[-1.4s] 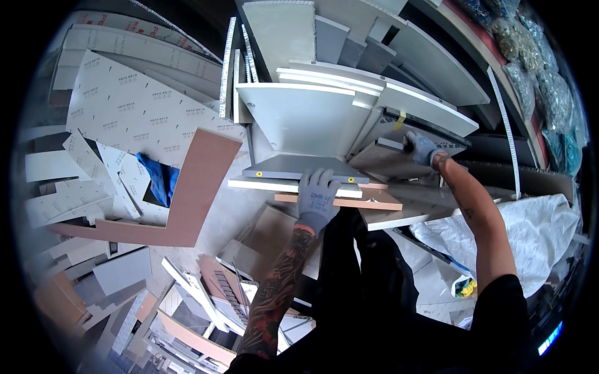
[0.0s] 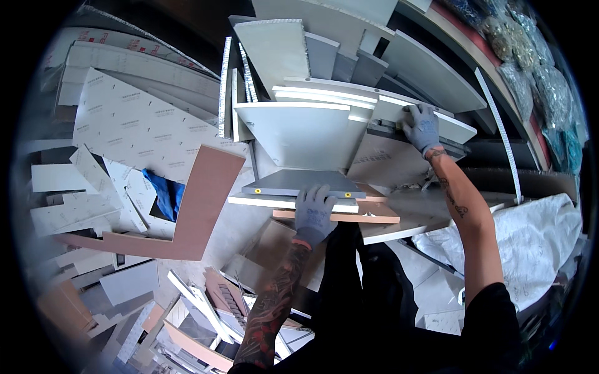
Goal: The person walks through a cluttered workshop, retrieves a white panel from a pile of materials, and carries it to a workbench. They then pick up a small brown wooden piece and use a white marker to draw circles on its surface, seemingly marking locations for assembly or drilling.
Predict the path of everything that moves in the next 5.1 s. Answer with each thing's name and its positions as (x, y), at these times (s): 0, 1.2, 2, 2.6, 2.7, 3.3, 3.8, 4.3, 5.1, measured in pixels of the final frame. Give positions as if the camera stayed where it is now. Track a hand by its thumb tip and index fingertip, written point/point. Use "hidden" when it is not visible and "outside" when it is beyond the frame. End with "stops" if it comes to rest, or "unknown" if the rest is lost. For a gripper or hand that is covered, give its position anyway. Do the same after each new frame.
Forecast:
long light grey panel: (321, 57) (321, 57) (321, 57) (321, 57) (321, 57) (299, 60) outside hidden hidden
bunch of grey, white and tan boards: (304, 198) (303, 196) (301, 192) (301, 191) (300, 188) (288, 175) (281, 172) (287, 178) (333, 239)
bunch of white boards: (328, 108) (335, 103) (332, 113) (329, 131) (329, 126) (305, 117) stops
left hand: (335, 214)/(335, 200) (333, 212)/(334, 196) (335, 209)/(335, 192) (337, 208)/(333, 189) (338, 205)/(333, 185) (339, 188)/(337, 171) (335, 181)/(341, 165) (341, 183)/(335, 158) unknown
right hand: (407, 124)/(409, 109) (406, 126)/(409, 106) (402, 133)/(404, 118) (400, 151)/(400, 136) (400, 145)/(400, 129) (321, 50)/(319, 32) outside unknown

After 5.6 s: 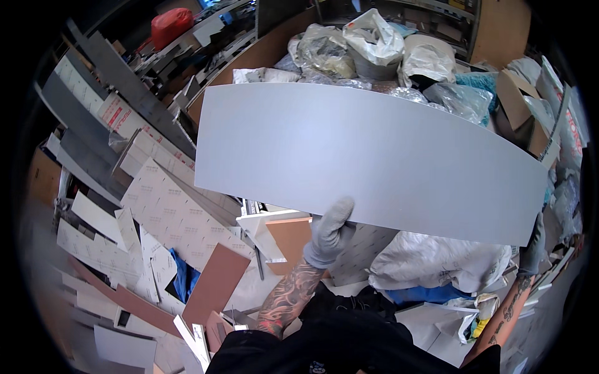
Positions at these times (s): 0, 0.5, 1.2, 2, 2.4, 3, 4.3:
long light grey panel: (370, 157) (315, 152) (247, 176) (243, 171) (244, 172) (252, 135) (272, 158)
left hand: (355, 214)/(352, 197) (269, 161)/(288, 146) (224, 156)/(241, 138) (213, 166)/(232, 148) (218, 167)/(238, 150) (199, 191)/(205, 179) (356, 245)/(361, 198)
right hand: (539, 221)/(535, 207) (526, 204)/(515, 197) (422, 239)/(413, 233) (391, 243)/(387, 238) (392, 238)/(384, 236) (409, 226)/(395, 239) (381, 198)/(360, 190)

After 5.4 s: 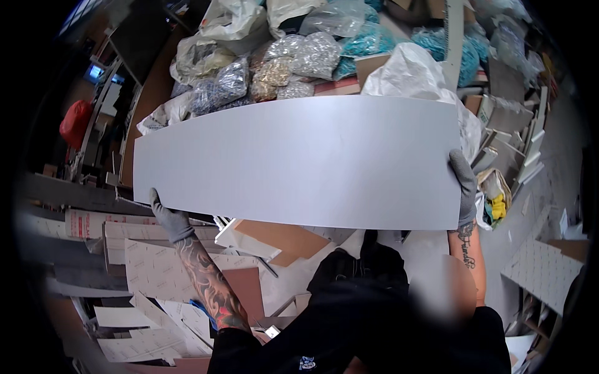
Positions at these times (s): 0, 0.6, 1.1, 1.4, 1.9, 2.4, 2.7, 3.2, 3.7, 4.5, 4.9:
long light grey panel: (301, 163) (398, 207) (508, 260) (523, 285) (541, 276) (571, 243) (576, 234) (581, 243) hidden hidden hidden
left hand: (171, 192)/(157, 185) (207, 172)/(202, 158) (464, 199)/(451, 169) (519, 210)/(518, 204) (538, 233)/(534, 240) (572, 239)/(569, 245) (576, 241)/(573, 247) (579, 256)/(575, 263) (578, 248)/(576, 254) (580, 216)/(577, 219) (575, 213)/(575, 219)
right hand: (452, 162)/(439, 149) (508, 251)/(505, 231) (514, 330)/(514, 320) (502, 366)/(500, 359) (528, 347)/(524, 347) (559, 307)/(555, 309) unknown

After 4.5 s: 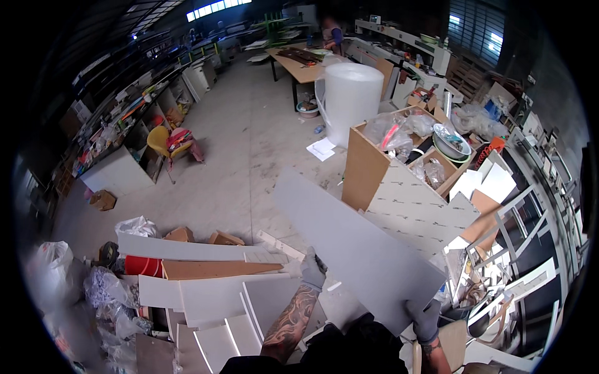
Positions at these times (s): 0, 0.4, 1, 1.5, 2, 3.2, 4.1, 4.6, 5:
long light grey panel: (356, 251) (361, 257) (381, 242) (344, 221) (285, 164) (254, 77) (295, 64) (300, 79) (295, 69)
left hand: (310, 247)/(315, 259) (306, 253)/(314, 256) (346, 258)/(359, 261) (343, 250)/(344, 247) (302, 191)/(307, 189) (248, 92)/(250, 93) (267, 70)/(268, 72) (265, 65)/(266, 68) (270, 57)/(271, 59)
right hand: (408, 304)/(408, 303) (417, 303)/(415, 300) (426, 270)/(423, 265) (371, 232)/(371, 230) (297, 164)/(301, 165) (272, 68)/(272, 71) (307, 68)/(307, 70) (310, 78)/(313, 81) (290, 70)/(297, 69)

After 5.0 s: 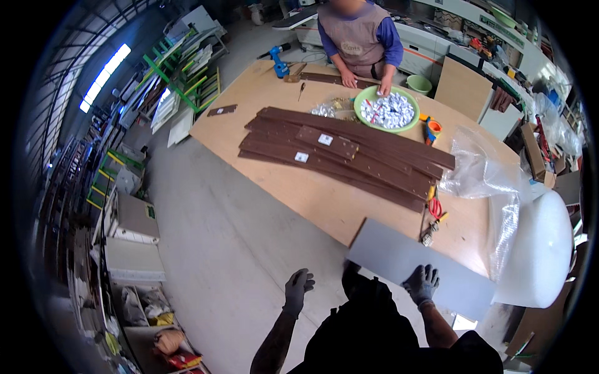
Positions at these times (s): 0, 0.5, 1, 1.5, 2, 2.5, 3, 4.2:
small white cylindrical marker piece: hidden hidden hidden hidden hidden (397, 103) (376, 93) (347, 90)
left hand: (304, 274)/(307, 271) (285, 224)/(289, 226) (276, 174)/(280, 175) (279, 185)/(280, 185) (276, 200)/(281, 198) (284, 188)/(285, 189) stops
right hand: (410, 284)/(427, 266) (407, 264)/(424, 253) (372, 207)/(379, 205) (389, 139)/(395, 139) (404, 123)/(408, 123) (396, 105)/(399, 102) (377, 95)/(381, 90) (346, 91)/(348, 86)

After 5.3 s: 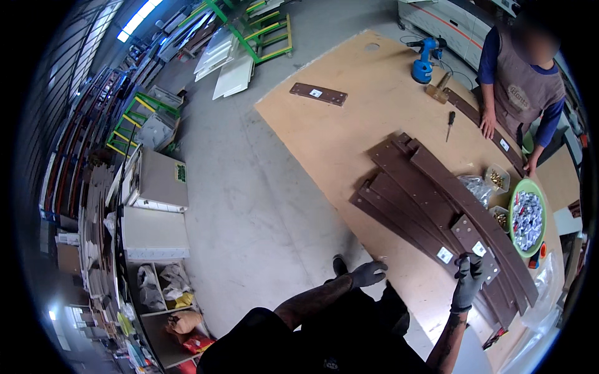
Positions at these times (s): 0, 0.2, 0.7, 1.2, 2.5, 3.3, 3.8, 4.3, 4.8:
short brown wooden piece with holes: (318, 93) (318, 93) (318, 93) (316, 95) (318, 53) (321, 54) (322, 52) (325, 64) (324, 65)
small white cylindrical marker piece: (465, 259) (449, 269) (412, 227) (374, 188) (368, 54) (355, 52) (360, 45) (370, 65) (372, 70)
left hand: (382, 276)/(384, 270) (361, 251)/(363, 245) (319, 177)/(321, 167) (326, 106)/(337, 93) (336, 80)/(346, 41) (343, 81)/(344, 45) (342, 78)/(347, 37) (335, 85)/(354, 47) (335, 90)/(359, 52)
right hand: (466, 259)/(463, 260) (448, 266)/(448, 271) (411, 202)/(411, 205) (374, 189)/(380, 190) (364, 57)/(374, 57) (344, 56)/(359, 56) (366, 50)/(371, 40) (382, 56)/(365, 65) (381, 61)/(367, 69)

